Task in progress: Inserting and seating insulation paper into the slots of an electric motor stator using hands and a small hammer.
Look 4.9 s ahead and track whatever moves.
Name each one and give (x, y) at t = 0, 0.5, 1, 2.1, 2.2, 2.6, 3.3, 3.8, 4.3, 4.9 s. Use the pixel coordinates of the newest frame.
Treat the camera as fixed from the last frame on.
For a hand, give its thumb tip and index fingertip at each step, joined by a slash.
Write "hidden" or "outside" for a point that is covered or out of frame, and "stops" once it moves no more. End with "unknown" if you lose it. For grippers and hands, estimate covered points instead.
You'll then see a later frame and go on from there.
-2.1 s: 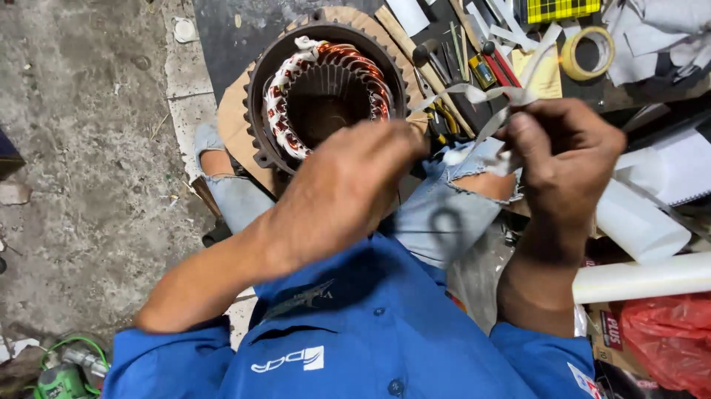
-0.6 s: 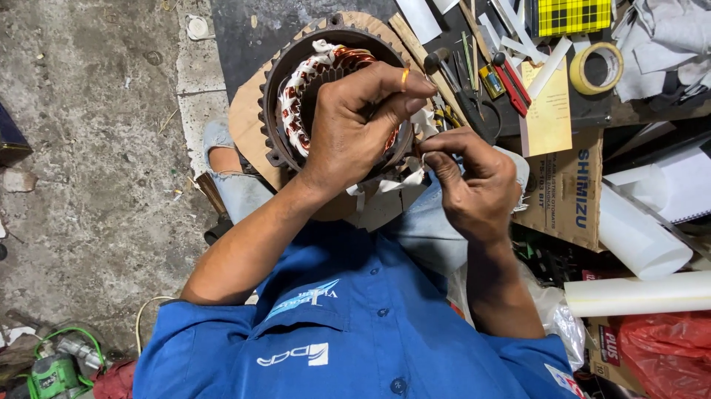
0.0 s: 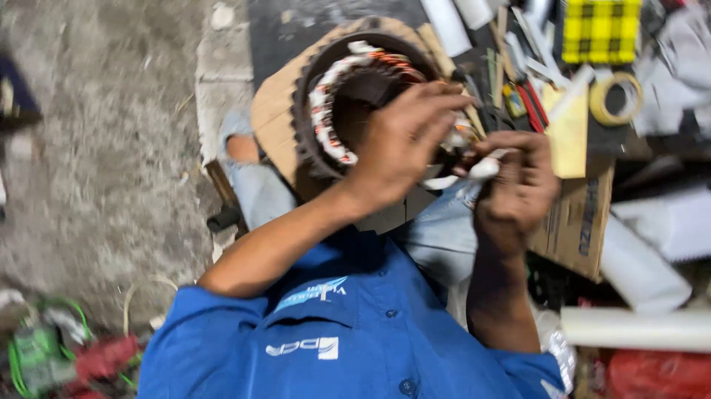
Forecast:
white binding tape: (472, 168) (511, 145) (505, 120) (459, 104) (457, 103) (463, 103) (434, 113) (425, 112) (422, 119) (429, 132)
thin copper wire needle: hidden hidden (500, 142) (460, 120) (460, 121) (471, 124) (451, 137) hidden hidden (456, 54)
left hand: (451, 121)/(470, 103) (474, 149)/(490, 137) (477, 153)/(481, 150) (456, 126)/(461, 124) (455, 126)/(460, 123) (463, 135)/(467, 122) (442, 132)/(447, 131) (452, 129)/(470, 114) (331, 39)/(351, 24) (463, 72)/(482, 42)
right hand: (508, 147)/(495, 145) (518, 150)/(517, 148) (512, 149)/(516, 153) (463, 138)/(464, 126) (463, 138)/(462, 128) (481, 123)/(492, 119) (459, 139)/(453, 134) (443, 149)/(438, 138) (528, 141)/(520, 122) (435, 106)/(440, 127)

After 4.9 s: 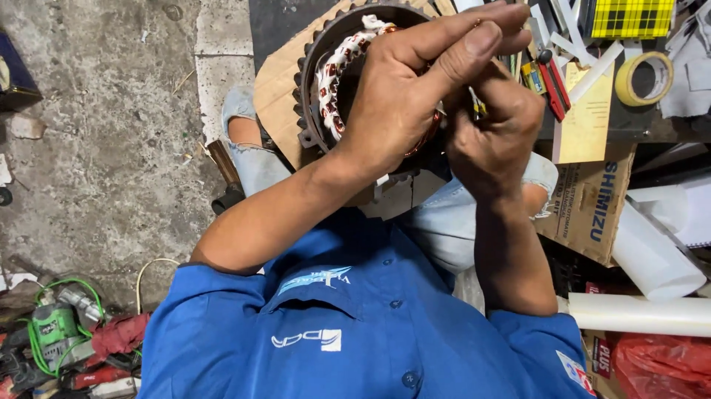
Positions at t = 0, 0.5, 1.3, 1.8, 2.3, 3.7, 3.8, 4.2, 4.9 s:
white binding tape: (442, 113) (480, 110) (519, 102) (448, 63) (501, 112) (436, 103) stops
motor stator with copper windings: (372, 89) (372, 89) (372, 89) (372, 89) (372, 89) (385, 89) (382, 89) (398, 90) (386, 96)
thin copper wire needle: (480, 24) (625, 18) hidden hidden hidden hidden hidden (507, 63) (437, 87)
left hand: (487, 46)/(511, 10) (502, 157)/(504, 81) (491, 142)/(486, 157) (378, 47)/(369, 43) (486, 110)/(514, 34) (370, 194)/(364, 135) (371, 192)/(363, 136) (413, 188)/(393, 135) (378, 159)/(388, 147)
right hand: (450, 85)/(454, 108) (593, 35)/(587, 7) (696, 12)/outside unknown

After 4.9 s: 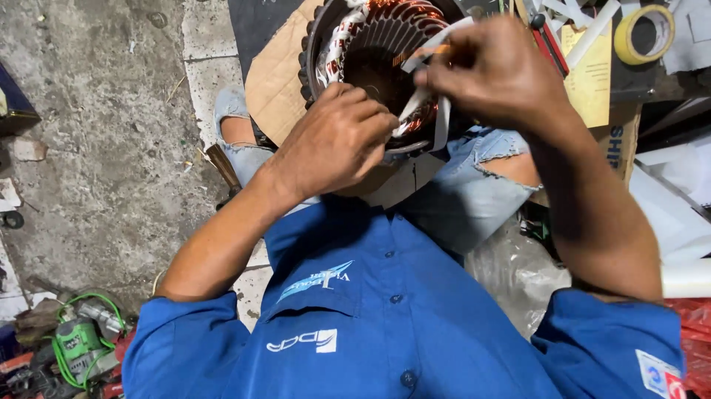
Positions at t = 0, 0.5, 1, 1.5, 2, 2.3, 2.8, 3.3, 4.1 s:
motor stator with copper windings: (383, 67) (390, 61) (404, 54) (411, 43) (416, 42) (413, 48) (404, 47) (408, 55) (396, 82)
needle-nose pliers with yellow and black handles: (500, 78) (500, 78) (500, 78) (500, 78) (500, 78) (494, 60) (504, 54) (503, 104) (431, 161)
thin copper wire needle: (438, 49) (442, 114) (481, 118) (516, 69) hidden hidden hidden hidden hidden
left hand: (382, 136)/(391, 122) (385, 123)/(387, 125) (388, 121)/(388, 123) (388, 119)/(380, 125) (393, 139)/(402, 120) (397, 157)/(406, 122) (400, 147)/(401, 110) (404, 142)/(402, 108) (398, 159)/(392, 78)
right hand: (429, 74)/(438, 76) (438, 124)/(435, 111) (480, 130)/(484, 120) (525, 71)/(511, 84) (470, 79)/(487, 68) (477, 91)/(487, 71) (495, 90)/(501, 81) (511, 121)/(504, 102) (483, 140)/(476, 110)

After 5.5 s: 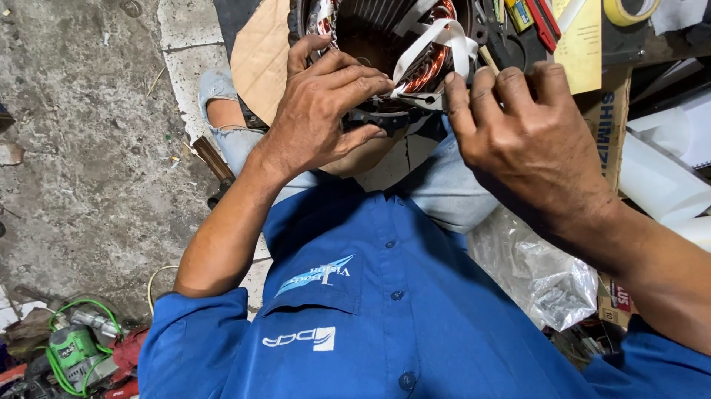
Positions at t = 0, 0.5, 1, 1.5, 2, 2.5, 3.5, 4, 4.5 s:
white binding tape: (439, 31) (438, 32) (436, 33) (434, 35) (434, 35) (435, 35) (436, 48) stops
needle-nose pliers with yellow and black handles: (444, 102) (452, 90) (457, 81) (450, 88) (450, 94) (451, 100) (457, 101) (455, 102) (451, 106)
left hand: (385, 129)/(390, 86) (388, 130)/(388, 87) (388, 128)/(390, 88) (386, 131)/(390, 90) (385, 130)/(390, 89) (389, 131)/(389, 90) (380, 95)/(388, 97) (377, 102)/(388, 101) (376, 102)/(389, 102)
right hand: (489, 94)/(465, 60) (484, 90)/(462, 80) (481, 75)/(467, 60) (473, 84)/(456, 57) (474, 83)/(462, 62) (468, 87)/(472, 74) (480, 96)/(463, 80) (482, 91)/(463, 71) (485, 92)/(461, 76)

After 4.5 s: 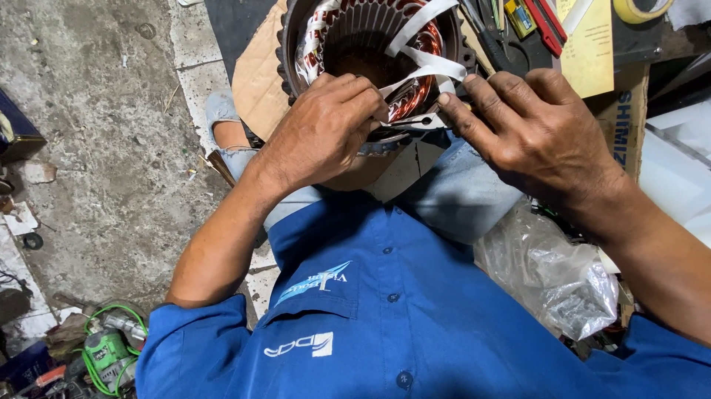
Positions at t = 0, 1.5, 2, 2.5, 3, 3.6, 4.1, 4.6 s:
white binding tape: (424, 64) (421, 93) (419, 99) (421, 93) (447, 99) (391, 33) (390, 71) (389, 88)
motor stator with copper windings: (373, 60) (378, 49) (377, 51) (372, 44) (368, 26) (377, 50) (380, 44) (373, 50)
needle-nose pliers with yellow and black handles: (438, 121) (508, 27) (484, 40) stops
left hand: (364, 119)/(377, 119) (394, 126)/(385, 132) (395, 132)/(386, 135) (398, 129)/(388, 130) (395, 127)/(387, 125) (394, 130)/(384, 137) (388, 127)/(384, 133) (401, 140)/(395, 136)
right hand: (473, 105)/(448, 91) (502, 48)/(515, 28) (471, 84)/(474, 89) (448, 111)/(452, 107) (511, 111)/(500, 93) (463, 61)/(475, 61) (390, 135)/(395, 136) (394, 146)/(402, 154)

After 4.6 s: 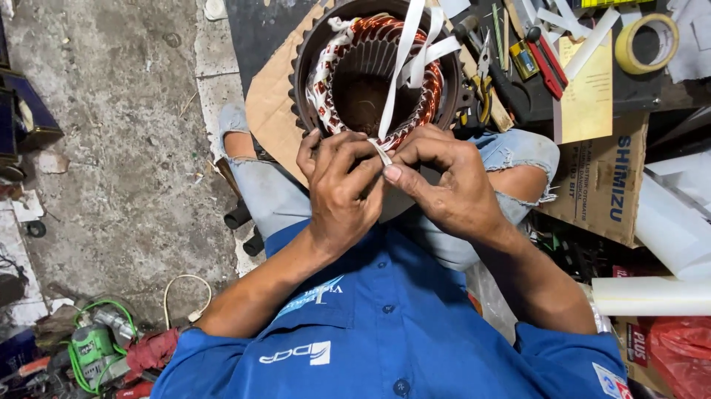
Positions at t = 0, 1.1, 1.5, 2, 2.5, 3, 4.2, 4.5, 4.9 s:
white binding tape: (388, 116) (382, 184) (392, 210) (346, 250) (273, 318) (337, 222) (253, 278) (378, 85) (405, 59)
left hand: (395, 165)/(390, 161) (382, 190)/(386, 178) (368, 222)/(380, 216) (369, 230)/(396, 192) (254, 369)/(298, 377) (355, 239)/(369, 224) (259, 285)/(275, 267) unknown
right hand: (387, 172)/(394, 180) (370, 274)/(364, 261) (416, 222)/(394, 204) (375, 331)/(399, 335) (383, 168)/(371, 162) (398, 306)/(376, 287) (409, 165)/(389, 145) (359, 138)/(347, 122) (398, 92)/(391, 75)

